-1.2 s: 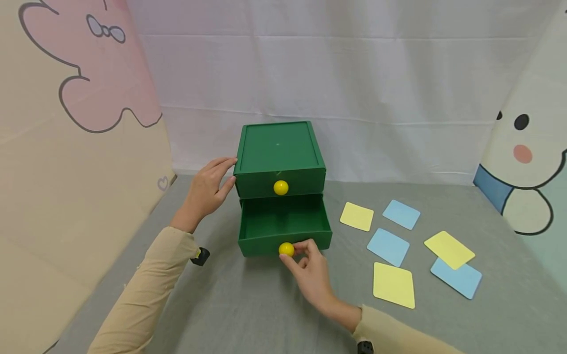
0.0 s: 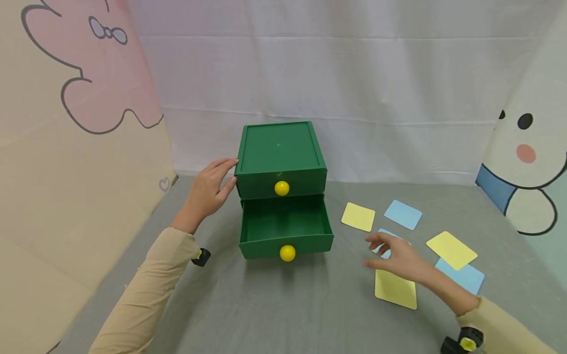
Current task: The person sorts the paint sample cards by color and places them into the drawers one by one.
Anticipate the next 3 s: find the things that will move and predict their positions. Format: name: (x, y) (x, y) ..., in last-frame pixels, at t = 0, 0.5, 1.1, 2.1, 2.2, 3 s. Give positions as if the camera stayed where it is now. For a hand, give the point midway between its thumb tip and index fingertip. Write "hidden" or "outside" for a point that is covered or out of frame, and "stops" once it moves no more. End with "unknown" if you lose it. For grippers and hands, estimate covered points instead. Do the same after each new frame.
yellow paint sample card: (395, 288) (394, 285) (397, 288) (376, 229) (371, 223) (303, 212)
right hand: (362, 254) (395, 280) (401, 276) (384, 212) (379, 207) (314, 196)

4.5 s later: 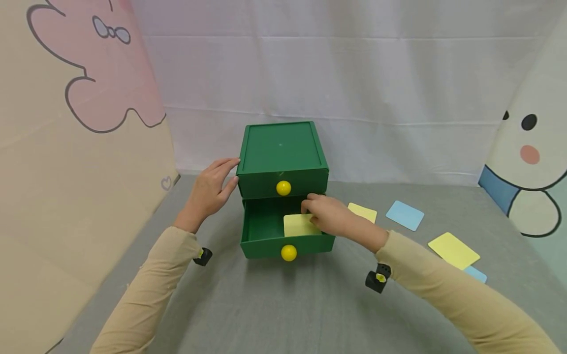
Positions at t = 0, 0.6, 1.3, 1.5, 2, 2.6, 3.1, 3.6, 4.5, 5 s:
yellow paint sample card: (363, 213) (363, 213) (360, 217) (360, 218) (360, 217) (364, 215) (368, 205) (351, 203) (285, 222) (279, 227)
right hand: (306, 217) (325, 199) (367, 214) (366, 216) (367, 216) (374, 205) (378, 193) (360, 189) (293, 211) (286, 218)

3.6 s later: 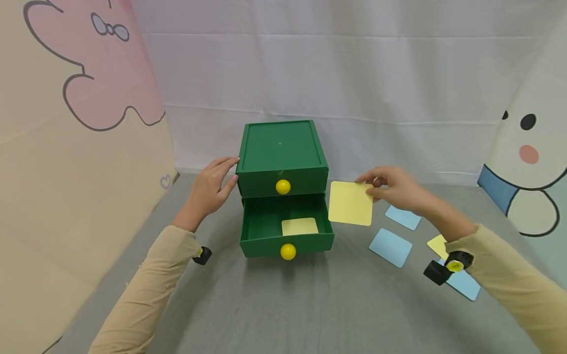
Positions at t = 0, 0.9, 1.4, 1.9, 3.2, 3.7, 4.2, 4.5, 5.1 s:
yellow paint sample card: (351, 203) (284, 221) (278, 226) stops
yellow paint sample card: (438, 246) (438, 246) (438, 246) (438, 246) (438, 246) (453, 248) (449, 250) (444, 243) (404, 208)
right hand: (360, 188) (293, 210) (286, 217) (286, 218) (460, 240) (459, 259) (467, 251) (461, 238) (417, 196)

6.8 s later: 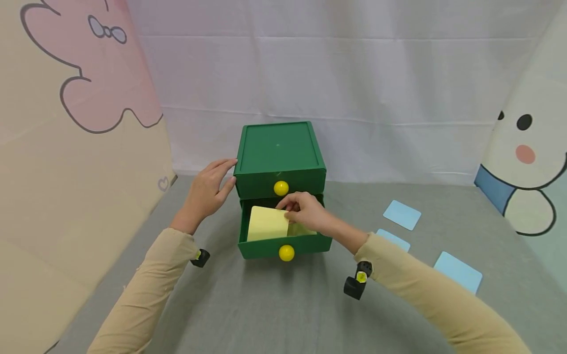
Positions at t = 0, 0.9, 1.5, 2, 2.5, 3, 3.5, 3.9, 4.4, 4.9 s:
green middle drawer with yellow knob: (285, 244) (285, 244) (285, 244) (285, 244) (284, 244) (283, 237) (283, 217) (282, 208) stops
right hand: (279, 214) (275, 220) (283, 215) (295, 249) (287, 255) (283, 249) (283, 226) (282, 214) (283, 214) (283, 229)

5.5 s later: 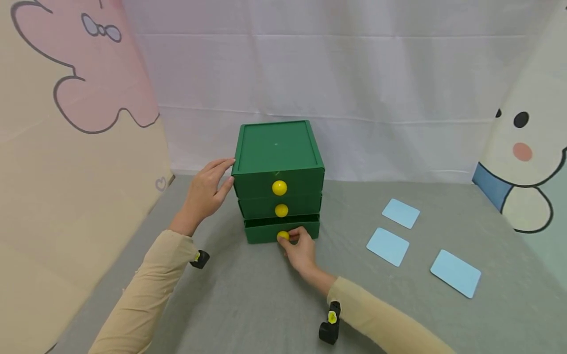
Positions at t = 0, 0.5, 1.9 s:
green bottom drawer with yellow knob: (282, 232) (284, 249) (285, 270)
right hand: (282, 237) (284, 256) (290, 276)

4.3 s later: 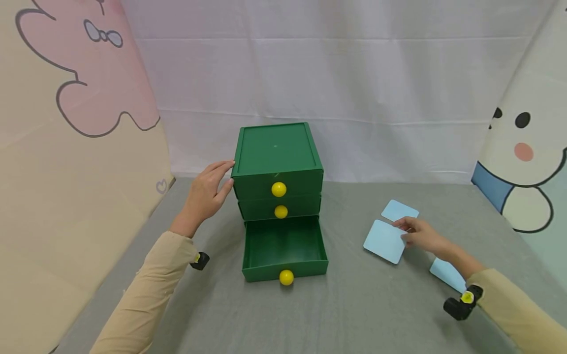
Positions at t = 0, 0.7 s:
light blue paint sample card: (385, 242) (332, 226)
right hand: (395, 231) (343, 212)

